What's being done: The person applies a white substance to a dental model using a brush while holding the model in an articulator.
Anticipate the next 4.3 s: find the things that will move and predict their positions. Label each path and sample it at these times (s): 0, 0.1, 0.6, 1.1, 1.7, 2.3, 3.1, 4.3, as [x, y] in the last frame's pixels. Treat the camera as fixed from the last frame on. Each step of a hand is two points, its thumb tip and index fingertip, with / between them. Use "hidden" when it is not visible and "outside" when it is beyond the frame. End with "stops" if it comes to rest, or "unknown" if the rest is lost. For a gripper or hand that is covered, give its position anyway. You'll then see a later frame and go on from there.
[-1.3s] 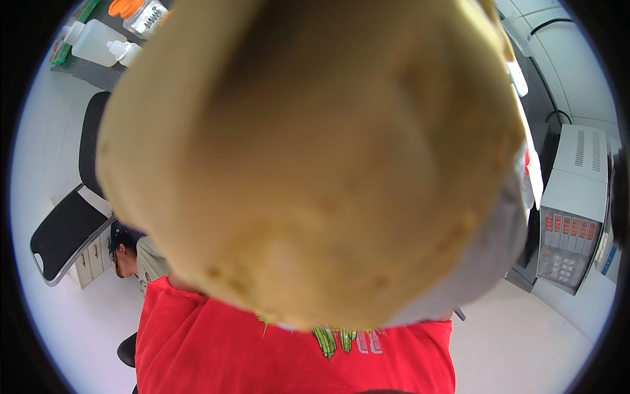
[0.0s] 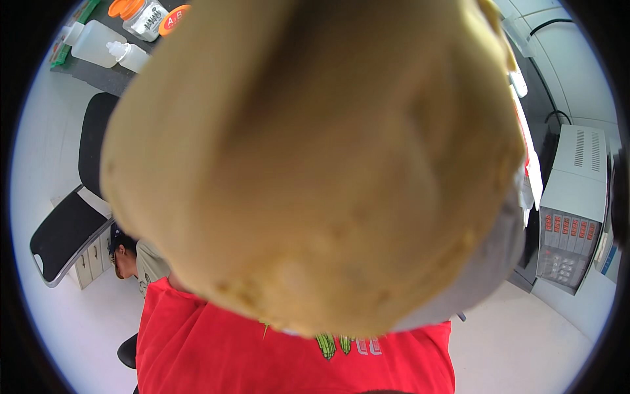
yellow and white dental model in articulator: [315, 163] [317, 165] [326, 171] [341, 169] [341, 153] [347, 154] [308, 129] [168, 153]
thin dark-handled brush: [462, 317] [464, 317] [467, 315] [469, 312] [466, 290] [467, 295] [528, 228] [365, 21]
left hand: [315, 185]/[306, 113] [320, 189]/[313, 112] [317, 188]/[308, 109] [319, 191]/[309, 104] [313, 187]/[303, 110] [317, 189]/[307, 108] [308, 188]/[302, 111] [248, 204]/[184, 118]
right hand: [391, 241]/[409, 236] [393, 240]/[410, 234] [392, 238]/[409, 232] [404, 245]/[429, 234] [394, 234]/[415, 227] [390, 232]/[408, 225] [536, 261]/[536, 196] [328, 18]/[332, 7]

